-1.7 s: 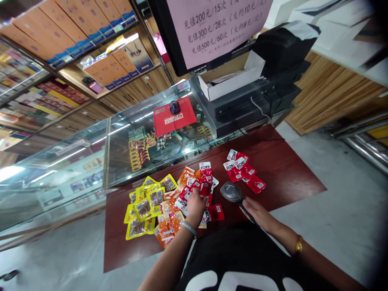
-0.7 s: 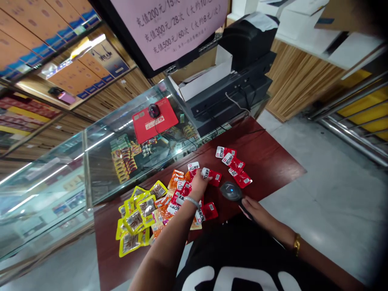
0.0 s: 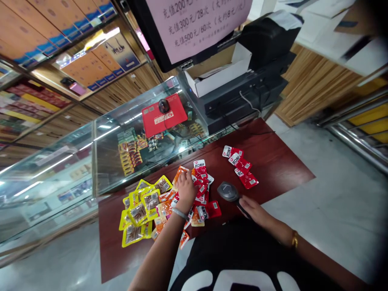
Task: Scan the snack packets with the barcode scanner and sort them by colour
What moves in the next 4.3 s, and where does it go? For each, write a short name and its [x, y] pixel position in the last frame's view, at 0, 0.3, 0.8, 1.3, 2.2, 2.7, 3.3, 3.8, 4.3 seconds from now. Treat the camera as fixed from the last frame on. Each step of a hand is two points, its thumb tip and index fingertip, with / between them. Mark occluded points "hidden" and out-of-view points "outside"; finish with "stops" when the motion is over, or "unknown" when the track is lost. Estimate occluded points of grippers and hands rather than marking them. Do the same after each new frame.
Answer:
grey barcode scanner: [229, 192] [241, 192] [250, 193] [234, 190] [232, 193] [255, 195] [238, 190] [232, 194] [247, 190]
red snack packet: [240, 162] [240, 162] [236, 170] [217, 181] hidden hidden hidden hidden hidden
red snack packet: [247, 178] [247, 178] [247, 178] [247, 178] [247, 178] [249, 167] [220, 175] [219, 175] hidden
left hand: [197, 184]/[190, 172] [227, 173]/[226, 159] [234, 173]/[232, 163] [212, 186]/[212, 177] [202, 190]/[199, 182] [246, 174]/[239, 164] [218, 192]/[212, 182] [202, 192]/[198, 184] [232, 160]/[234, 147]
right hand: [238, 199]/[232, 202] [251, 201]/[244, 204] [260, 201]/[253, 207] [244, 198]/[236, 199] [243, 201]/[233, 200] [267, 204]/[253, 203] [249, 199]/[241, 203] [242, 202]/[234, 201] [257, 199]/[248, 203]

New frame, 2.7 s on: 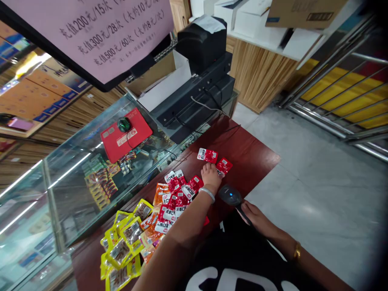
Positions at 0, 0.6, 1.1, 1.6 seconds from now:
grey barcode scanner: [230, 196] [215, 196] [210, 202] [223, 193]
red snack packet: [222, 167] [198, 184] [197, 184] hidden
left hand: [223, 174]/[214, 166] [200, 201]/[193, 192] [183, 208]/[178, 200] [207, 165]/[205, 150]
right hand: [240, 203]/[232, 204] [224, 204]/[221, 208] [219, 208]/[215, 208] [232, 200]/[227, 205]

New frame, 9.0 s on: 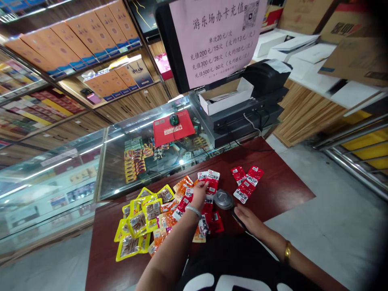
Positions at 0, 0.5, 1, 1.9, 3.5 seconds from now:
red snack packet: [212, 181] [233, 181] [233, 181] [233, 181] hidden
red snack packet: [202, 178] [206, 177] [216, 178] [240, 187] hidden
red snack packet: hidden hidden hidden [209, 195] [226, 171]
left hand: [214, 180]/[214, 185] [207, 183]/[199, 181] [208, 178]/[209, 179] [206, 196]/[206, 194] [199, 201]/[190, 197]
right hand: [234, 208]/[229, 214] [236, 207]/[229, 210] [239, 203]/[235, 208] [237, 208]/[237, 217] [236, 210]/[233, 219]

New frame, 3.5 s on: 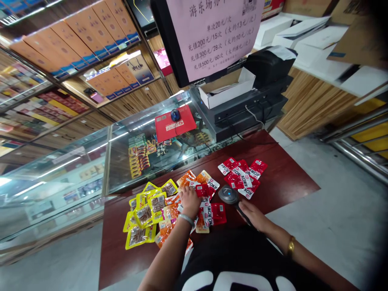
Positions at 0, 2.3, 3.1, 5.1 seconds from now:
grey barcode scanner: [229, 196] hidden [231, 196] [238, 190]
red snack packet: [206, 189] [230, 179] hidden hidden
red snack packet: hidden [211, 183] [216, 177] [225, 180]
left hand: [201, 195]/[193, 190] [212, 188]/[207, 183] [214, 176]/[213, 179] unknown

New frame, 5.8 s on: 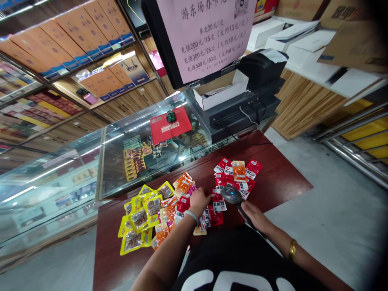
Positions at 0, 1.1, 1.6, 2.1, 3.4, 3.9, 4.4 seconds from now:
red snack packet: [218, 202] [215, 187] [224, 179] [221, 182] hidden hidden hidden
red snack packet: hidden hidden hidden hidden [215, 196] [222, 182] [220, 184]
left hand: [213, 195]/[206, 193] [218, 196]/[211, 190] [228, 184]/[225, 178] [217, 219]/[212, 205] [214, 194]/[212, 191] [218, 182]/[216, 180] [212, 218]/[210, 210]

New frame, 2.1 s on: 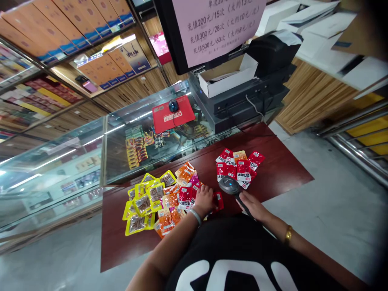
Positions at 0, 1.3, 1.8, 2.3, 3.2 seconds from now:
red snack packet: hidden [216, 183] [223, 170] [222, 172] hidden
red snack packet: hidden [214, 205] [214, 205] [212, 203] [223, 173]
left hand: [217, 206]/[212, 194] [215, 182]/[213, 180] [220, 171]/[218, 169] [212, 205]/[211, 197] [229, 183]/[226, 178]
right hand: [239, 194]/[238, 203] [240, 194]/[235, 200] [246, 195]/[238, 197] [241, 196]/[238, 204] [246, 197]/[237, 199]

